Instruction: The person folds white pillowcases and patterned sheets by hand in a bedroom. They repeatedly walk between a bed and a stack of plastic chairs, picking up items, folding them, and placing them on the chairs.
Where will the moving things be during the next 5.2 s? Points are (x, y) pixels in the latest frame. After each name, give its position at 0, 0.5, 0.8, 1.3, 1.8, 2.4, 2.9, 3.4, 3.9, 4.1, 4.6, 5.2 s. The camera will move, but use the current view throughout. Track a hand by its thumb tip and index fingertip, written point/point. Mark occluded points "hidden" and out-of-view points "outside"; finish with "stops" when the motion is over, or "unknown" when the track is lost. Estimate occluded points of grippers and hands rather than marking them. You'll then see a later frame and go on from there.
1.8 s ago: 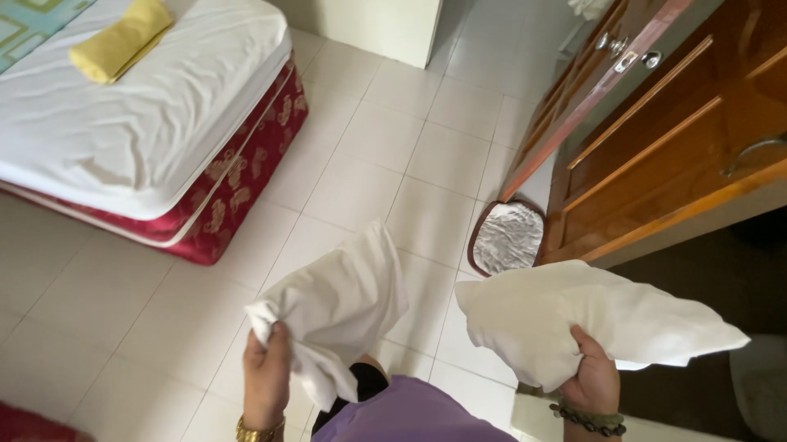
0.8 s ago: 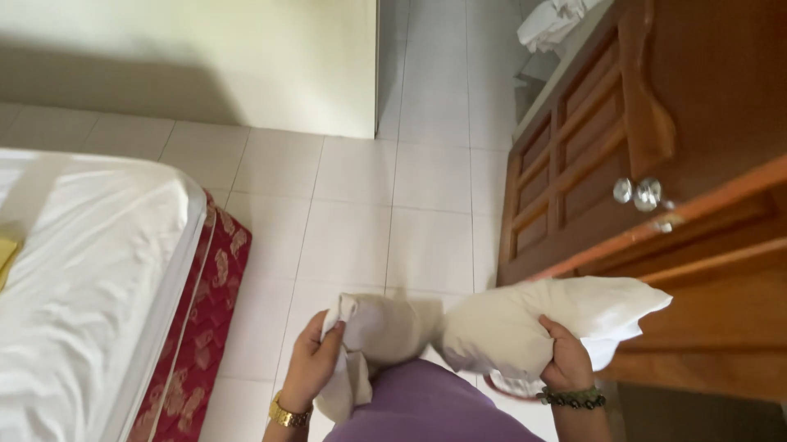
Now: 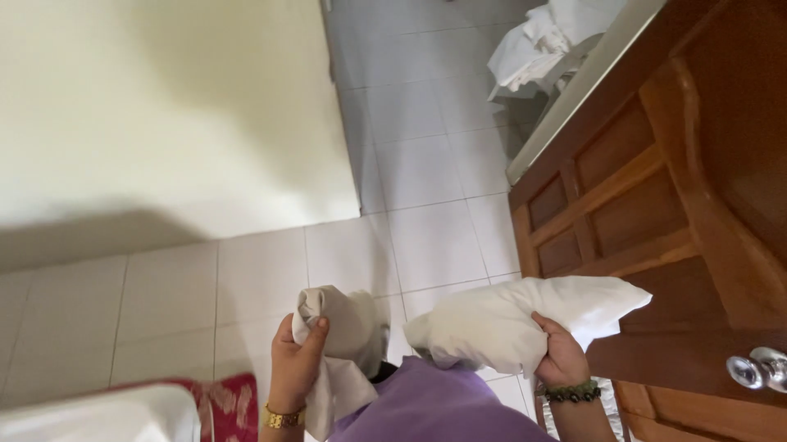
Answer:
white folded sheet: (523, 319) (513, 238) (532, 182) (494, 140) (494, 61) outside (606, 19) stops
cream pillowcase: (338, 346) (370, 187) (397, 120) (386, 42) outside outside outside outside outside outside outside outside
left hand: (324, 324)/(323, 317) (366, 160)/(375, 163) (375, 97)/(385, 100) (372, 16)/(379, 22) outside outside outside outside outside outside outside outside
right hand: (540, 318)/(523, 319) (538, 228)/(519, 230) (537, 160)/(517, 169) (512, 114)/(500, 129) (511, 40)/(498, 57) outside outside/(514, 1) outside outside outside outside outside

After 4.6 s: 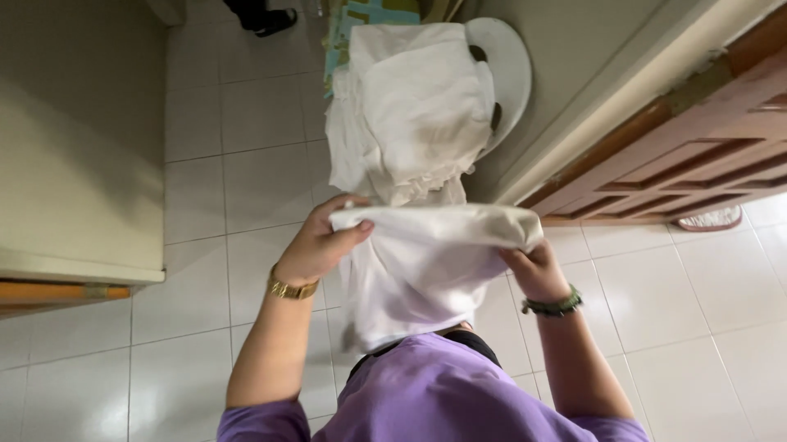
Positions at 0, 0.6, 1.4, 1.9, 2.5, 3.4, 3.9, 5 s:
cream pillowcase: (424, 258) (622, 336) outside (741, 222) (743, 245) (724, 276) (755, 279) (700, 311)
left hand: (371, 233)/(374, 214) (532, 330)/(543, 314) (756, 344)/(777, 312) (749, 224)/(736, 219) (732, 270)/(729, 258) (774, 294)/(749, 283) outside (738, 334)/(742, 354)
right hand: (497, 251)/(490, 239) (706, 363)/(705, 355) outside (785, 293)/(783, 250) outside/(777, 270) (777, 288)/(742, 273) (785, 292)/(746, 276) (775, 326)/(764, 285)

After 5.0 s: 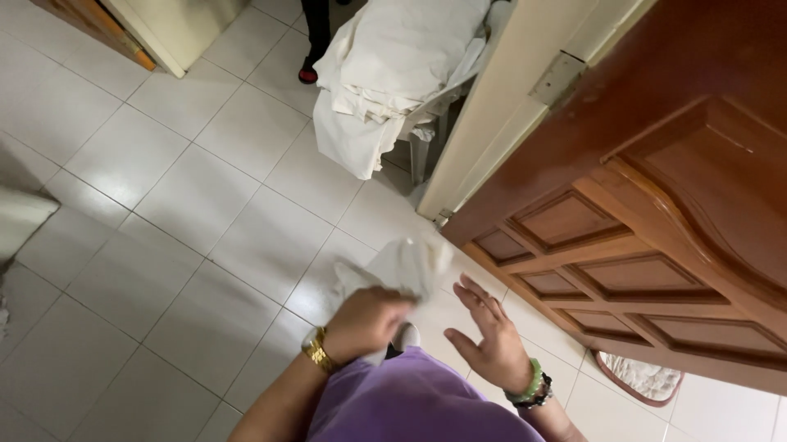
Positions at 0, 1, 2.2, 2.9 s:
cream pillowcase: (396, 273) (276, 168) outside outside
left hand: (408, 310)/(397, 325) (208, 171)/(204, 156) outside outside
right hand: (446, 333)/(457, 289) (312, 180)/(300, 170) outside outside

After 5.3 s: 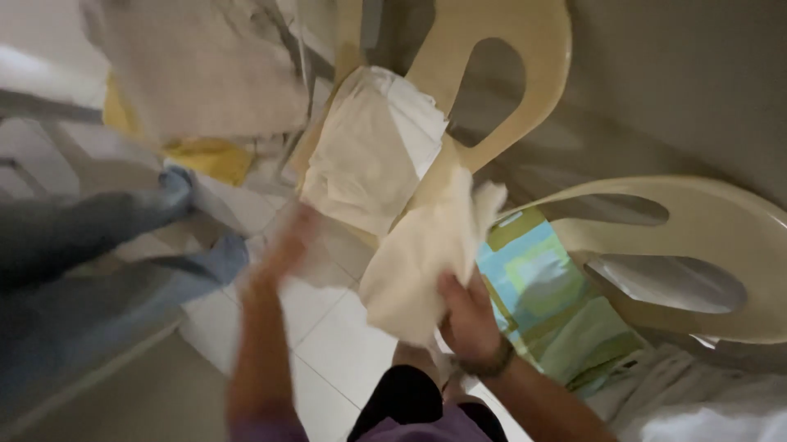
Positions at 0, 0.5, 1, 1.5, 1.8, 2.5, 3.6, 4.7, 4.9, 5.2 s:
cream pillowcase: (424, 252) (429, 174) (372, 155) (372, 155) (372, 155) hidden hidden hidden hidden hidden
left hand: (289, 226)/(293, 196) (306, 185)/(321, 157) (360, 374)/(359, 359) outside outside outside outside outside outside outside
right hand: (449, 279)/(446, 262) (495, 233)/(501, 210) outside/(488, 418) outside outside outside outside outside outside outside

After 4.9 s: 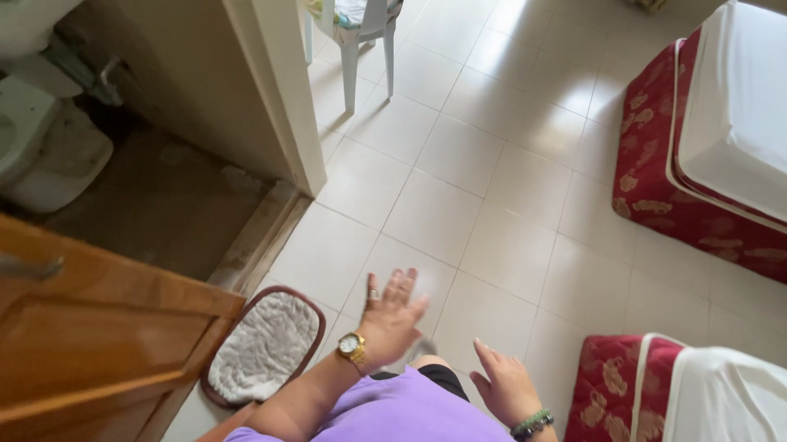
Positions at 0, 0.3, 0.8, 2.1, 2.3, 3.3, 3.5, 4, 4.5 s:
off-white pillowcase: hidden hidden (159, 395) (159, 395) (159, 395) (195, 428) outside outside outside
blue and green patterned sheet: hidden outside outside outside outside outside (223, 380) (213, 392) (227, 386)
left hand: (414, 332)/(419, 298) (421, 285)/(427, 258) (387, 247)/(383, 221) (296, 375)/(260, 361) (291, 381)/(254, 372) outside outside outside outside
right hand: (474, 378)/(475, 342) (489, 331)/(491, 304) (442, 251)/(434, 221) (266, 252)/(253, 247) (230, 273)/(213, 273) (282, 324)/(284, 298) (283, 322)/(276, 291) (278, 419)/(264, 416) (274, 351)/(309, 339)

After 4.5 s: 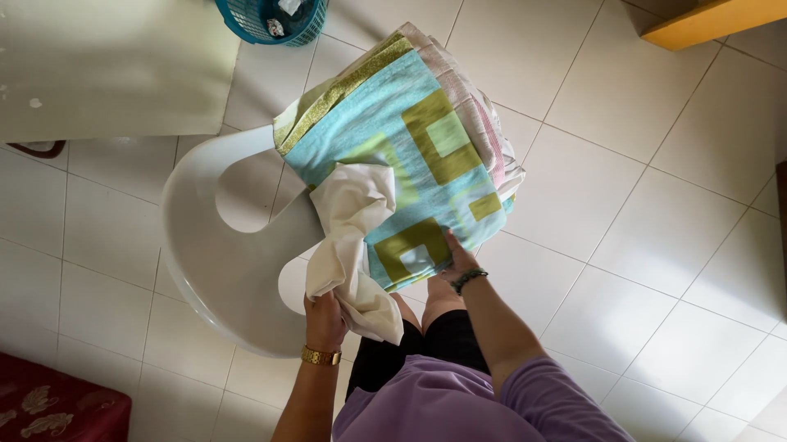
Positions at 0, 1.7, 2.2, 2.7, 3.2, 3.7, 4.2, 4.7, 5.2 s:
off-white pillowcase: (353, 246) outside outside outside outside outside outside outside outside
blue and green patterned sheet: (400, 166) outside outside outside outside outside outside outside outside
left hand: (323, 277)/(324, 264) outside outside outside outside outside outside outside outside
right hand: (446, 223)/(457, 242) (541, 275)/(521, 260) unknown

